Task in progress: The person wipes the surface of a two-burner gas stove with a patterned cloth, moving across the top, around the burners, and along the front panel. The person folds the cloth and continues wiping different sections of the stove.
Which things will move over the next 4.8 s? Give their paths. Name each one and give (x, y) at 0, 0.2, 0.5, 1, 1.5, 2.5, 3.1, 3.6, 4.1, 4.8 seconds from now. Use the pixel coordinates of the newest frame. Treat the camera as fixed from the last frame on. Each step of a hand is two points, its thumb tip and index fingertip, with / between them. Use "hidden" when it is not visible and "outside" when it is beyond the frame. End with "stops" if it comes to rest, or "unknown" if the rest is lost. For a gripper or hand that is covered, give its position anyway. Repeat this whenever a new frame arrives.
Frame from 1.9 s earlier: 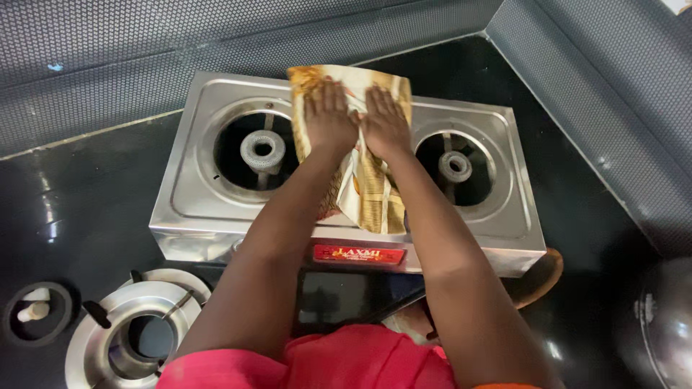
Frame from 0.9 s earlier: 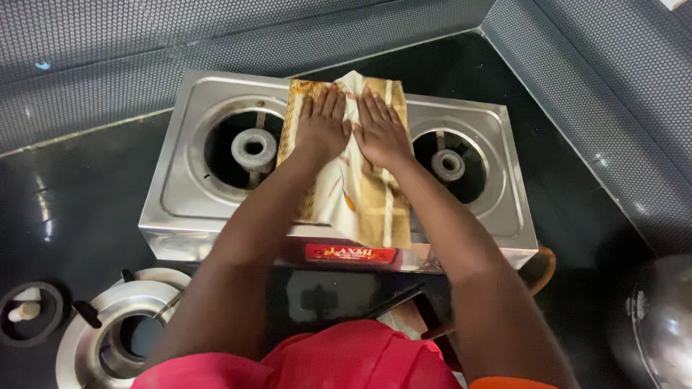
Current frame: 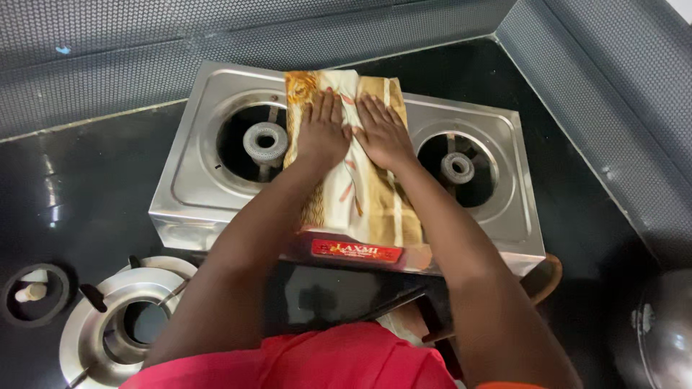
cream and gold patterned cloth: (348, 158) (342, 151) (343, 190) (351, 241) (306, 228) (334, 188) (326, 214) (340, 178) (362, 187) (359, 176)
left hand: (348, 126)/(334, 94) (341, 117)/(329, 86) (341, 175)/(336, 141) (342, 267)/(340, 224) (295, 233)/(282, 202) (336, 210)/(321, 182) (330, 241)/(316, 220) (331, 197)/(320, 159) (358, 178)/(343, 158) (359, 161)/(354, 129)
right hand: (354, 127)/(360, 97) (349, 120)/(356, 91) (349, 173)/(353, 139) (364, 254)/(366, 223) (317, 236)/(323, 205) (334, 148)/(335, 137) (342, 202)/(333, 182) (338, 157)/(346, 127) (354, 155)/(370, 122) (364, 141)/(377, 115)

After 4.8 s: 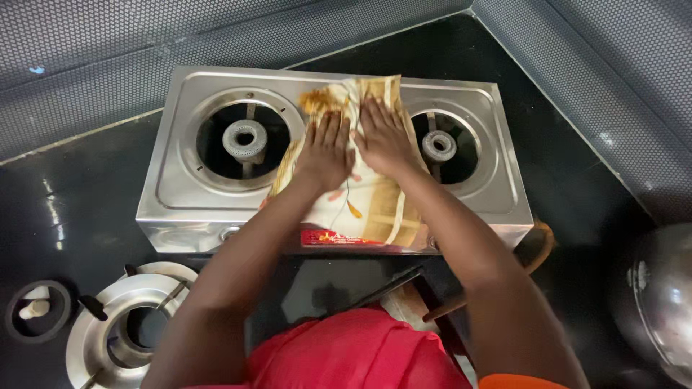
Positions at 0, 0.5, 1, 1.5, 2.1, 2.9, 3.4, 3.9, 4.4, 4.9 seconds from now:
cream and gold patterned cloth: (353, 164) (366, 199) (361, 165) (389, 196) (399, 209) (468, 194) (458, 189) (465, 148) (475, 197) (475, 195)
left hand: (351, 149)/(344, 118) (355, 226)/(338, 190) (356, 181)/(342, 149) (368, 232)/(364, 206) (330, 203)/(328, 189) (338, 293)/(345, 284) (323, 281)/(335, 262) (322, 282)/(341, 263) (319, 285)/(335, 265) (317, 287)/(335, 266)
right hand: (355, 129)/(365, 102) (356, 205)/(366, 167) (352, 132)/(377, 107) (386, 201)/(397, 166) (394, 209)/(402, 178) (472, 156)/(484, 134) (474, 155)/(486, 130) (464, 96)/(471, 74) (479, 175)/(492, 151) (494, 172)/(490, 138)

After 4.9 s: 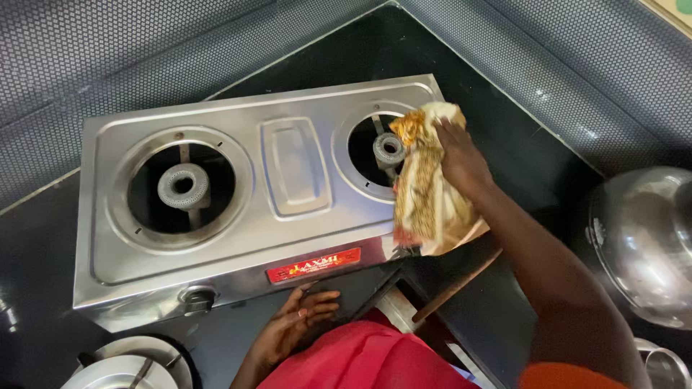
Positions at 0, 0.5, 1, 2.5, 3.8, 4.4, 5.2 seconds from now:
cream and gold patterned cloth: (437, 180) (416, 114) (338, 118) (414, 110) (417, 95) (445, 136) (442, 134)
left hand: (303, 310)/(316, 283) (305, 310)/(314, 281) (306, 309)/(316, 280) (289, 288)/(324, 280) (283, 285)/(321, 277) stops
right hand: (449, 155)/(438, 123) (395, 80)/(389, 69) (306, 102)/(299, 91) (430, 63)/(432, 71) (423, 78)/(432, 92) (450, 129)/(437, 143) (450, 122)/(435, 141)

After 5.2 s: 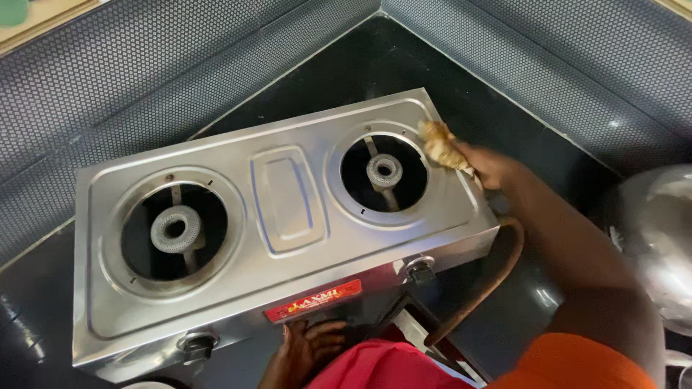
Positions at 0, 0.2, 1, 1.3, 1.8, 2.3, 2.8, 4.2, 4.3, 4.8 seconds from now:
cream and gold patterned cloth: (446, 149) (440, 141) (461, 169) (504, 210) (458, 238) (462, 221) (485, 232) (398, 245) (399, 244) (384, 256)
left hand: (282, 325)/(319, 310) (282, 322)/(332, 324) (283, 328)/(318, 308) (287, 331)/(319, 313) (292, 326)/(324, 315) (293, 316)/(318, 293) (294, 318)/(321, 299) (292, 316)/(341, 317) stops
right hand: (453, 137)/(439, 156) (449, 134)/(438, 150) (471, 192)/(479, 181) (519, 226)/(525, 211) (456, 282)/(462, 258) (445, 265)/(454, 236) (470, 263)/(496, 242) (375, 298)/(381, 272) (375, 300)/(379, 275) (365, 308)/(362, 286)

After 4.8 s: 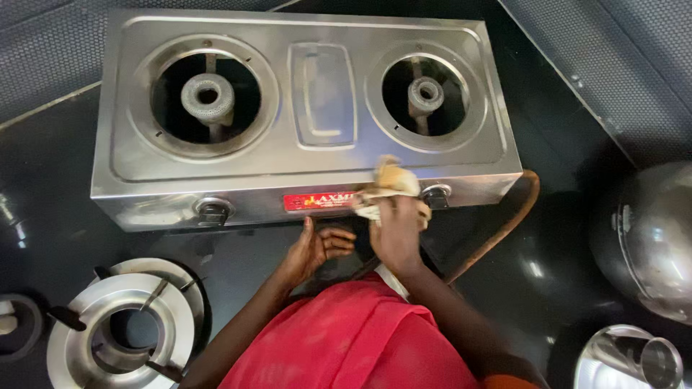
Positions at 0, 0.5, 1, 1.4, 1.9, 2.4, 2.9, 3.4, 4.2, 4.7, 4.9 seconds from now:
cream and gold patterned cloth: (391, 194) (293, 205) (337, 177) (344, 145) (306, 167) (305, 91) (326, 120) (304, 161) (231, 171) (159, 178) (142, 159)
left hand: (307, 219)/(347, 234) (310, 226)/(336, 219) (316, 225)/(342, 225) (310, 219)/(351, 237) (312, 222)/(348, 235) (308, 217)/(349, 235) (325, 248)/(333, 247) (348, 163)/(323, 123) (281, 158)/(228, 143) (193, 169)/(155, 154) (151, 137)/(94, 129)
right hand: (373, 223)/(375, 201) (334, 230)/(315, 202) (368, 122)/(375, 69) (324, 146)/(312, 110) (300, 185)/(276, 148) (290, 102)/(279, 61) (308, 128)/(294, 89) (378, 149)/(370, 149) (364, 240)/(366, 238) (368, 242)/(368, 242) (368, 244)/(369, 243)

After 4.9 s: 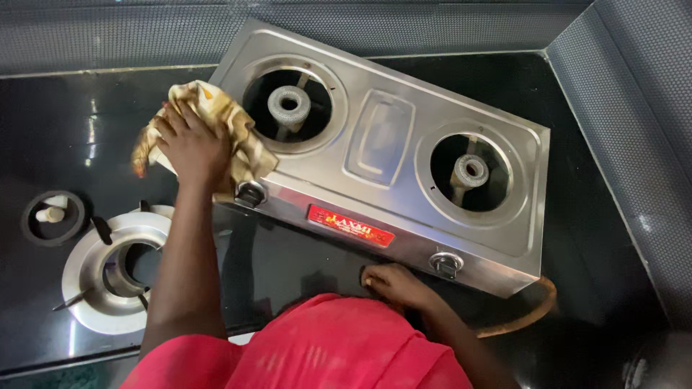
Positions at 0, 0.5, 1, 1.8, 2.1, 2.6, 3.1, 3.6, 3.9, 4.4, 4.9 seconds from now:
cream and gold patterned cloth: (203, 135) (212, 192) (207, 178) (316, 224) (297, 211) (349, 239) (357, 229) (318, 187) (378, 210) (318, 187) (376, 136)
left hand: (219, 122)/(178, 100) (245, 219)/(228, 198) (217, 190)/(193, 166) (341, 239)/(326, 213) (316, 216)/(290, 190) (352, 258)/(373, 233) (385, 254)/(395, 226) (349, 192)/(335, 161) (398, 231)/(397, 205) (350, 192)/(342, 159) (413, 140)/(407, 103)
right hand: (367, 284)/(368, 283) (371, 290)/(372, 287) (370, 286)/(371, 284) (378, 284)/(377, 280) (396, 289)/(395, 286) (410, 299)/(408, 293) (419, 289)/(419, 285) (421, 294)/(421, 293) (399, 294)/(399, 288) (375, 296)/(376, 292) (378, 299)/(380, 294)

